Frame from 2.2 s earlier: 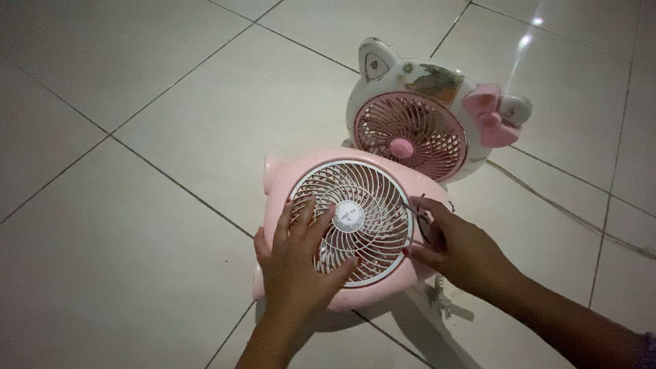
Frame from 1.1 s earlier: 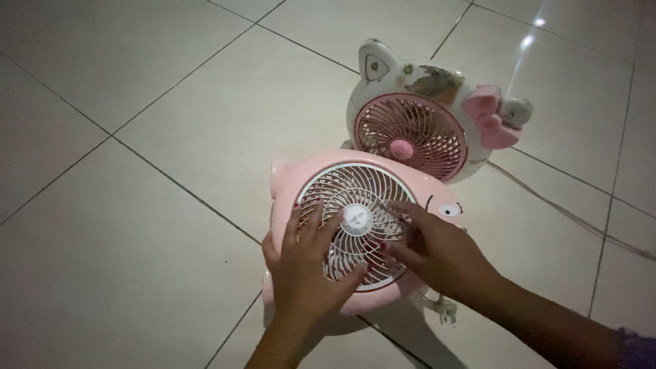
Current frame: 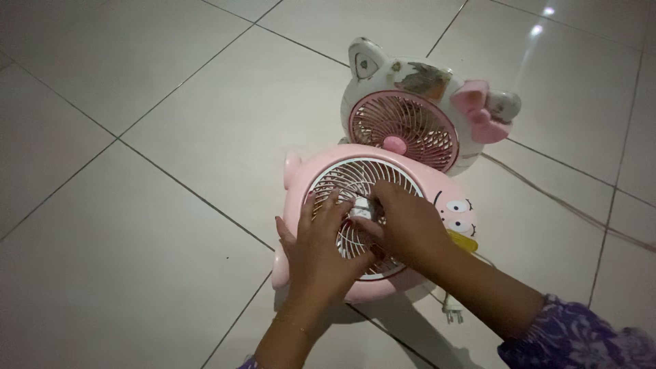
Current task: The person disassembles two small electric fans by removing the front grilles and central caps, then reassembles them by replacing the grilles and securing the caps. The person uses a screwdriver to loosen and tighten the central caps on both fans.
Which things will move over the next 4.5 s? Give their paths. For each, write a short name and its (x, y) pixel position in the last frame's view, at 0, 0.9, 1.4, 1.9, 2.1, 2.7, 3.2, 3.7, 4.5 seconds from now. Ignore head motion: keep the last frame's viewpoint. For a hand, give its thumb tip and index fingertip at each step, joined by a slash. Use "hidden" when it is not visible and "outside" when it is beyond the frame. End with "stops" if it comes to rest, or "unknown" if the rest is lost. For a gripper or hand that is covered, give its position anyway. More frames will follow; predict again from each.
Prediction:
yellow-handled screwdriver: (453, 237) (452, 222) (448, 212) (436, 185) (442, 190) (434, 185) (443, 193) (450, 191) (443, 194)
left hand: (379, 258)/(352, 198) (380, 269)/(349, 207) (377, 258)/(350, 199) (380, 267)/(341, 197) (376, 269)/(340, 203) (374, 264)/(341, 195) (376, 261)/(342, 194) (374, 265)/(342, 201) (375, 265)/(339, 195)
right hand: (357, 222)/(377, 204) (366, 230)/(373, 199) (371, 226)/(372, 206) (378, 225)/(353, 212) (368, 226)/(356, 203) (370, 227)/(352, 217) (362, 225)/(362, 207) (367, 224)/(366, 202) (372, 228)/(356, 209)

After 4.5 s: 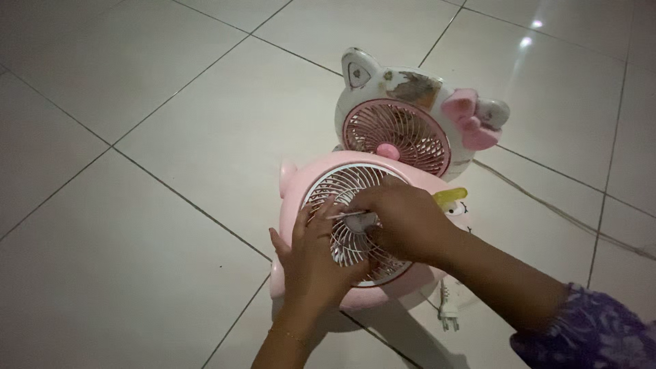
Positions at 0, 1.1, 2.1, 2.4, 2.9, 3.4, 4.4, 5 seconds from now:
pink cartoon-face fan body: (364, 230) (364, 229) (365, 228) (366, 228) (366, 227) (368, 227) (382, 231) (381, 223)
white round fan grille: (359, 223) (359, 222) (360, 222) (360, 221) (360, 221) (361, 221) (371, 222) (369, 211)
white center cap: (358, 218) (357, 216) (358, 217) (358, 215) (358, 214) (379, 209) (458, 264) (458, 260)
yellow-handled screwdriver: (439, 199) (455, 214) (443, 204) (446, 210) (451, 215) (483, 232) (546, 266) (517, 271)
left hand: (372, 270)/(336, 200) (375, 263)/(342, 197) (367, 264)/(340, 198) (372, 275)/(337, 210) (368, 268)/(339, 200) (377, 266)/(340, 199) (416, 283)/(389, 219) (413, 287)/(403, 244)
right hand: (369, 233)/(353, 214) (363, 229)/(354, 206) (363, 234)/(354, 205) (361, 235)/(358, 200) (357, 229)/(354, 187) (376, 219)/(381, 195) (455, 252)/(454, 251) (451, 248)/(442, 237)

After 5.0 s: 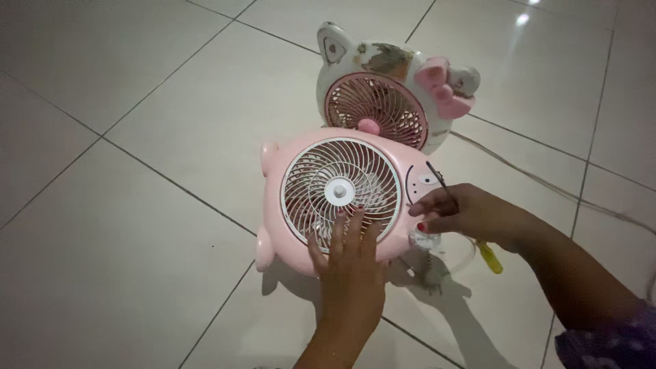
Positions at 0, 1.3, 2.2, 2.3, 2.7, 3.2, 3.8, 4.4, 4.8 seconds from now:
pink cartoon-face fan body: (346, 203) (310, 201) (306, 200) (303, 200) (302, 203) (302, 203) (302, 203) (315, 193) (301, 183)
white round fan grille: (340, 195) (302, 192) (304, 194) (300, 194) (293, 176) (305, 184) (383, 212) (439, 264) (413, 247)
white center cap: (424, 237) (395, 237) (395, 237) (395, 237) (395, 237) (395, 237) hidden hidden hidden
yellow-handled screwdriver: (480, 244) (457, 241) (437, 160) (436, 181) (447, 195) (494, 194) (455, 230) (491, 237) (488, 246)
left hand: (384, 265)/(373, 224) (346, 224)/(329, 197) (323, 213)/(303, 185) (324, 217)/(311, 181) (348, 220)/(313, 170) (319, 221)/(327, 191) (377, 263)/(321, 196) (397, 246)/(368, 205) (345, 237)/(318, 221)
right hand: (419, 226)/(412, 216) (392, 191)/(384, 199) (371, 189)/(370, 188) (362, 192)/(362, 194) (362, 194)/(368, 191) (388, 185)/(397, 185) (425, 167)/(415, 184) (437, 203)/(425, 217) (434, 200)/(427, 206)

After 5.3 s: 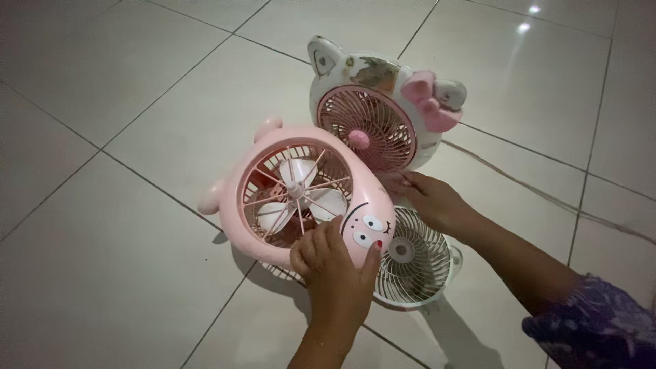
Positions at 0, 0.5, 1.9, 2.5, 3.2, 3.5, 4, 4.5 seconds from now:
pink cartoon-face fan body: (302, 199) (306, 207) (292, 222) (300, 231) (295, 230) stops
yellow-handled screwdriver: (402, 182) (387, 198) (387, 225) (363, 116) (333, 146) (327, 148) (311, 144) (306, 165)
left hand: (378, 247)/(337, 218) (340, 244)/(323, 248) (296, 223)/(297, 201) (302, 230)/(303, 216) (299, 228)/(301, 210) (298, 228)/(301, 209) (293, 233)/(305, 214) (302, 214)/(307, 201)
right hand: (399, 185)/(389, 177) (387, 209)/(391, 220) (353, 201)/(329, 188) (336, 152)/(347, 167) (319, 168)/(326, 168) (311, 176)/(315, 173) (287, 164)/(296, 155) (291, 147)/(331, 161)

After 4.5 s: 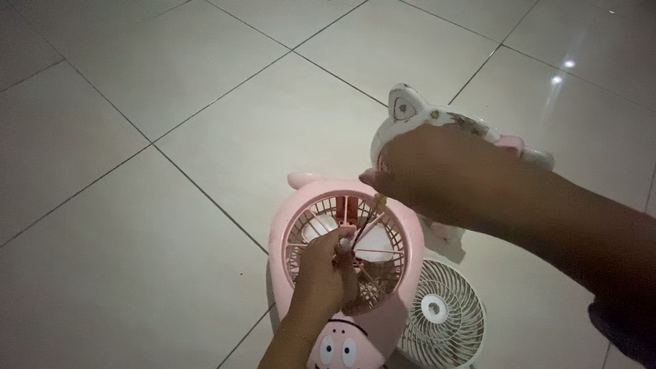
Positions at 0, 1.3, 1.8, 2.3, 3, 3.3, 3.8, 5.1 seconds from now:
pink cartoon-face fan body: (345, 262) (347, 262) (352, 259) (353, 254) (338, 255) (324, 244) (306, 227) (309, 207)
yellow-handled screwdriver: (377, 205) (393, 224) (454, 244) (470, 239) (435, 232) (530, 199) (555, 181) (491, 215)
white Hello Kitty fan: (443, 144) (443, 144) (443, 144) (443, 144) (443, 144) (443, 144) (457, 172) (448, 249)
left hand: (347, 246)/(352, 231) (352, 255)/(358, 234) (356, 251)/(367, 232) (359, 248)/(379, 227) (409, 272)/(391, 224) (392, 249)/(375, 210) (378, 228)/(363, 191) (390, 263)/(363, 223)
right hand: (366, 185)/(402, 203) (399, 225)/(424, 221) (478, 253)/(476, 247) (459, 259)/(451, 250) (418, 240)/(427, 237) (487, 218)/(494, 219) (512, 177)/(522, 180) (476, 227)/(495, 242)

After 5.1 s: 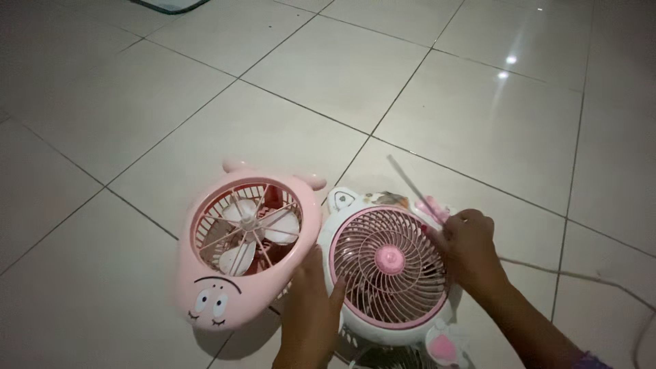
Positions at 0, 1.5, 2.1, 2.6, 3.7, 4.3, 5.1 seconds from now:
left hand: (342, 283)/(315, 245) (368, 264)/(350, 232) (380, 285)/(340, 226) (381, 284)/(346, 231) (383, 290)/(356, 234) stops
right hand: (429, 232)/(448, 244) (380, 260)/(395, 248) (390, 269)/(379, 264) (383, 265)/(374, 255) (383, 281)/(374, 259) (392, 279)/(382, 250) (388, 277)/(384, 252)

